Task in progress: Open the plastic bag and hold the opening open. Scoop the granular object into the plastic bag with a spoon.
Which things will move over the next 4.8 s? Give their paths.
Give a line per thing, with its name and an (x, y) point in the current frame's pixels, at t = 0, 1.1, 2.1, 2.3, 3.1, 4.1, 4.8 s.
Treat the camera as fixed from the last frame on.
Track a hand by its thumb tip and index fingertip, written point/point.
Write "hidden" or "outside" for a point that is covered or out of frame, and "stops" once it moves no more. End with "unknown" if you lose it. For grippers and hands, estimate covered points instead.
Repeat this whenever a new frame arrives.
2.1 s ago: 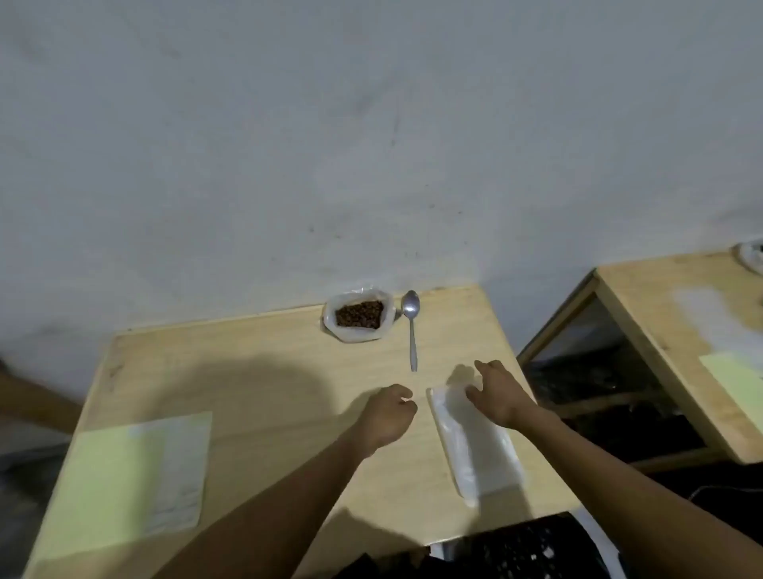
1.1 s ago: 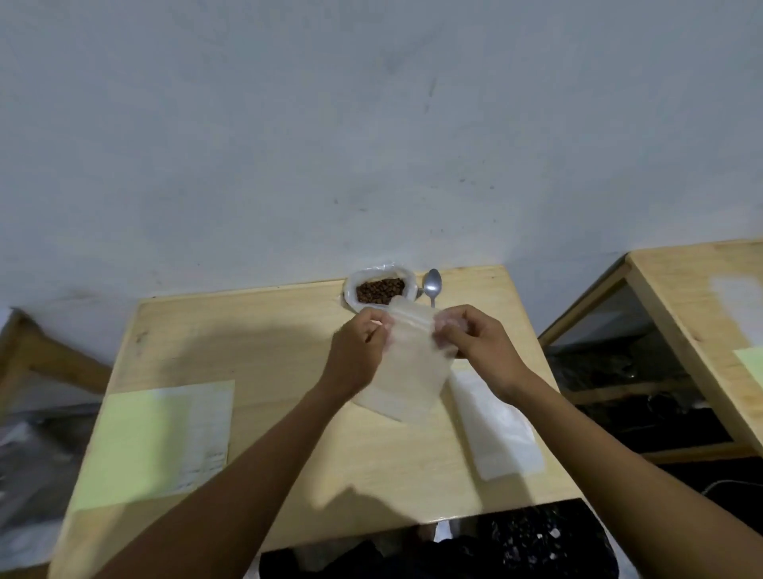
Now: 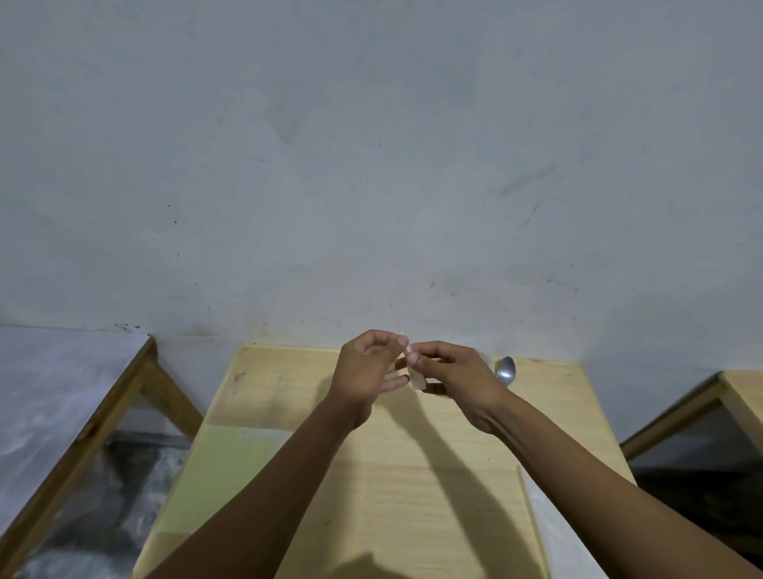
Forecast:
clear zip plastic bag: (414, 369) (423, 379) (441, 358) (438, 373) (445, 403) (430, 411) (410, 428)
metal spoon: (505, 375) (505, 375) (505, 375) (505, 375) (505, 375) (505, 375) (513, 393)
left hand: (404, 340)/(404, 345) (404, 360)/(403, 369) (453, 401)/(408, 319) (472, 410)/(417, 320) (474, 435)/(438, 356) (443, 430)/(425, 388) (423, 449)/(401, 404)
right hand: (407, 352)/(400, 353) (429, 369)/(438, 393) (468, 348)/(460, 353) (455, 367)/(451, 377) (433, 394)/(463, 397) (485, 409)/(482, 415) (521, 412)/(526, 417)

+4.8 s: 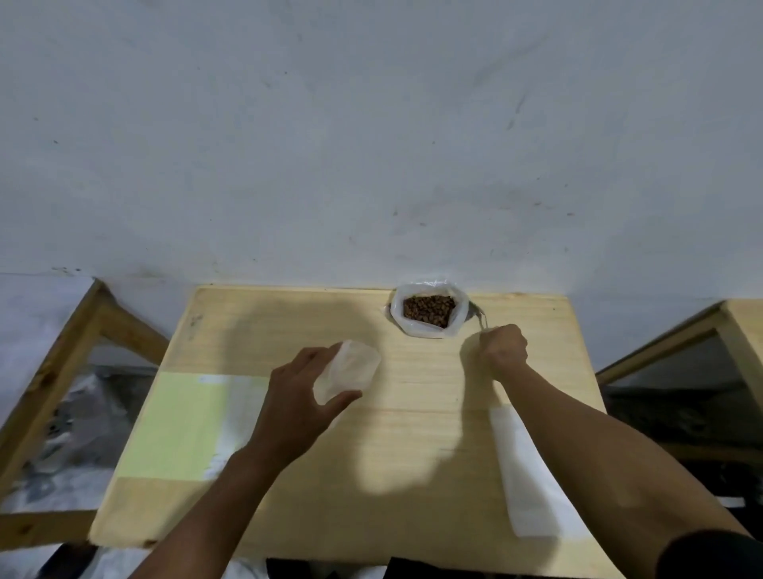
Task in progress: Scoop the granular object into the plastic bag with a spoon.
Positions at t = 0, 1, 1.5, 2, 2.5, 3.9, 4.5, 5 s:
clear zip plastic bag: (349, 370) (333, 340) (324, 343) (340, 331) (364, 317) (341, 328) (355, 325) (372, 308)
metal spoon: (482, 320) (451, 290) (431, 316) (443, 295) (409, 307) (426, 307) (450, 298) (415, 300)
left hand: (361, 393)/(342, 343) (347, 359)/(324, 309) (338, 361)/(315, 313) (353, 346)/(329, 301) (374, 336)/(353, 290) (352, 342)/(331, 301) (366, 340)/(347, 300) (380, 327)/(363, 288)
right hand: (488, 339)/(494, 343) (479, 281)/(472, 269) (459, 313)/(446, 307) (496, 299)/(484, 291) (465, 295)/(447, 297) (450, 309)/(437, 308) (486, 310)/(471, 301) (457, 305)/(442, 299)

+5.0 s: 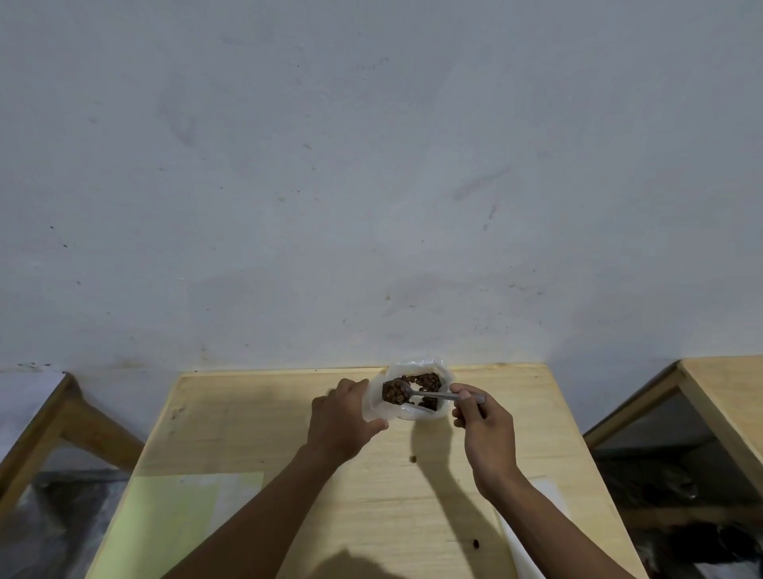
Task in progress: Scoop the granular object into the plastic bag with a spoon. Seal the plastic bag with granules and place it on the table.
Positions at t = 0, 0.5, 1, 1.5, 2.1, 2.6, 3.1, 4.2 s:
clear zip plastic bag: (379, 401) (371, 401) (355, 412) (361, 420) (388, 418) (386, 417) (381, 428) (374, 425)
metal spoon: (429, 394) (436, 384) (435, 448) (428, 452) stops
left hand: (388, 420)/(368, 381) (377, 419)/(361, 385) (366, 428)/(346, 387) (377, 439)/(352, 393) (380, 414)/(364, 388) (373, 391)/(371, 394) (371, 394)/(370, 398) (349, 393)/(348, 399)
right hand: (464, 394)/(449, 389) (480, 388)/(465, 381) (477, 442)/(460, 442) (465, 439)/(481, 435) (412, 399)/(404, 386) (394, 395)/(397, 383) (385, 398)/(386, 399) (396, 402)/(414, 407)

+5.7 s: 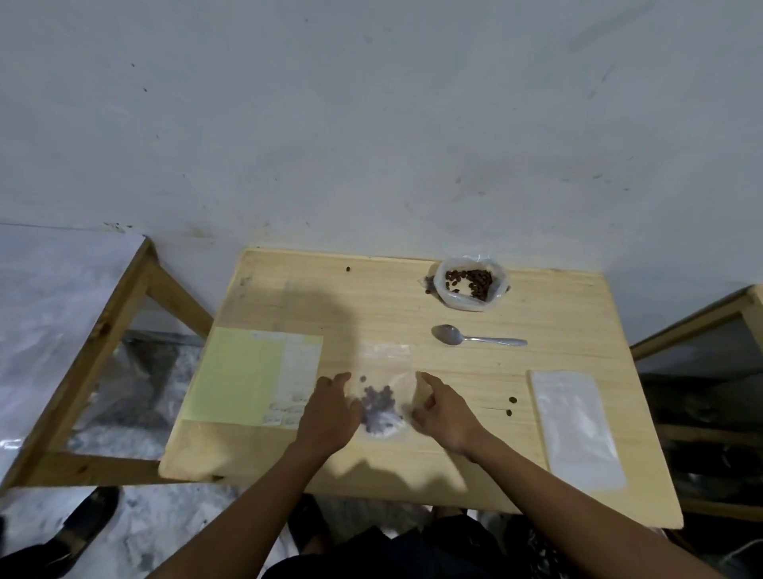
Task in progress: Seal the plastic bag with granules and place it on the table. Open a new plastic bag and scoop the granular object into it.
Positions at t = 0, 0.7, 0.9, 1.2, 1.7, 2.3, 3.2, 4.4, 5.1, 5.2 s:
clear zip plastic bag: (577, 429) (577, 429) (579, 430) (581, 395) (498, 328) (459, 301) (467, 325) (472, 317) (407, 303) (406, 302)
left hand: (357, 396)/(348, 371) (551, 419)/(528, 397) (564, 430)/(551, 413) (555, 397)/(542, 368) (462, 297)/(472, 286) (451, 281)/(450, 281) (447, 309)/(453, 316) (470, 349)/(447, 298) (408, 323)/(384, 282) (407, 323)/(381, 282)
right hand: (411, 404)/(418, 372) (589, 414)/(609, 397) (590, 424)/(605, 408) (599, 392)/(605, 384) (542, 303)/(531, 293) (458, 296)/(452, 284) (476, 315)/(475, 324) (501, 304)/(500, 309) (488, 340)/(482, 334) (488, 341)/(485, 338)

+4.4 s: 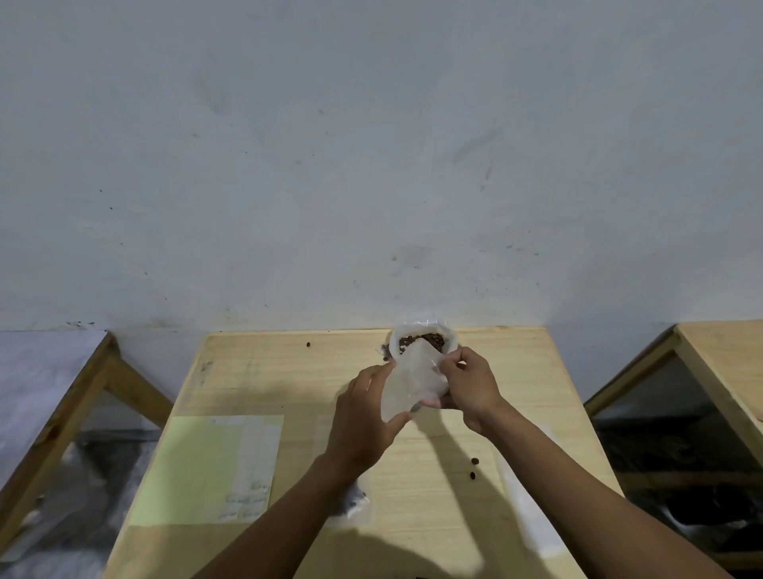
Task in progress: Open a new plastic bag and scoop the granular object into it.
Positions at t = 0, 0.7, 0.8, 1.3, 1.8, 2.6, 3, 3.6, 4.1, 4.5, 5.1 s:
clear zip plastic bag: (412, 380) (354, 372) (354, 372) (355, 364) (361, 368) (365, 374) (369, 367) (377, 360) (366, 365) (364, 373) (364, 375)
metal spoon: hidden (426, 402) (427, 406) (426, 361) (450, 345) (437, 355) (453, 341) (429, 336) (453, 326) (444, 342) (434, 361)
left hand: (416, 411)/(393, 363) (359, 392)/(335, 354) (358, 392)/(333, 354) (359, 383)/(336, 351) (366, 389)/(343, 357) (368, 396)/(347, 364) (372, 389)/(353, 355) (377, 386)/(360, 352) (367, 388)/(348, 356) (366, 395)/(347, 363) (367, 399)/(348, 367)
right hand: (443, 364)/(441, 369) (444, 400)/(440, 395) (445, 402)/(444, 398) (454, 367)/(442, 360) (460, 329)/(452, 321) (451, 348)/(444, 351) (479, 334)/(473, 332) (448, 322)/(441, 327) (481, 323)/(469, 315) (464, 349)/(454, 341) (464, 366)/(451, 357)

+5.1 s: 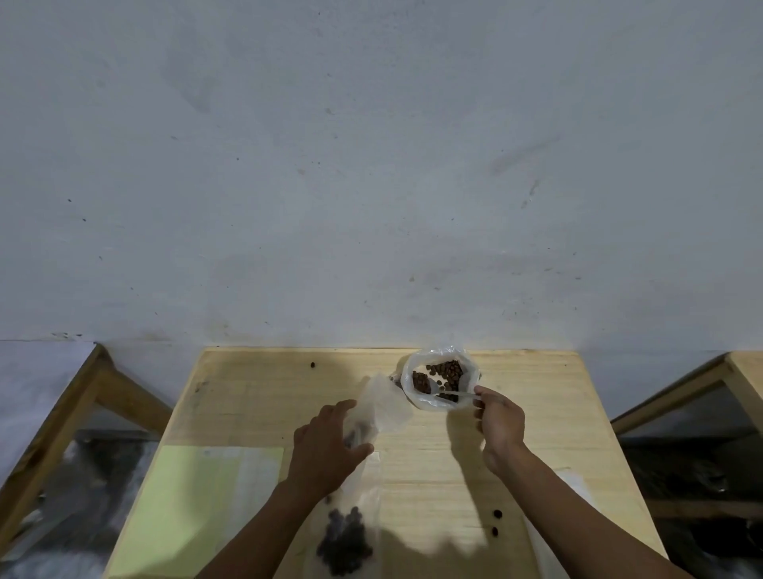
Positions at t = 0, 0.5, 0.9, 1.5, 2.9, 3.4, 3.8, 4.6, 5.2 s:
clear zip plastic bag: (374, 413) (389, 394) (389, 389) (378, 405) (417, 406) (415, 402) (414, 420) (390, 419) (357, 485)
metal spoon: (453, 393) (464, 382) (471, 373) (460, 445) (456, 465) stops
left hand: (377, 441)/(355, 400) (390, 419)/(373, 378) (386, 416)/(370, 374) (383, 434)/(361, 393) (388, 405)/(386, 384) (401, 382)/(400, 387) (394, 382)/(394, 388) (357, 376)/(362, 385) (322, 438)/(322, 435)
right hand: (487, 401)/(472, 389) (503, 382)/(487, 374) (512, 377)/(496, 367) (501, 431)/(486, 431) (451, 385)/(451, 391) (417, 395)/(426, 389) (413, 389)/(429, 401) (415, 388)/(421, 399) (396, 462)/(393, 463)

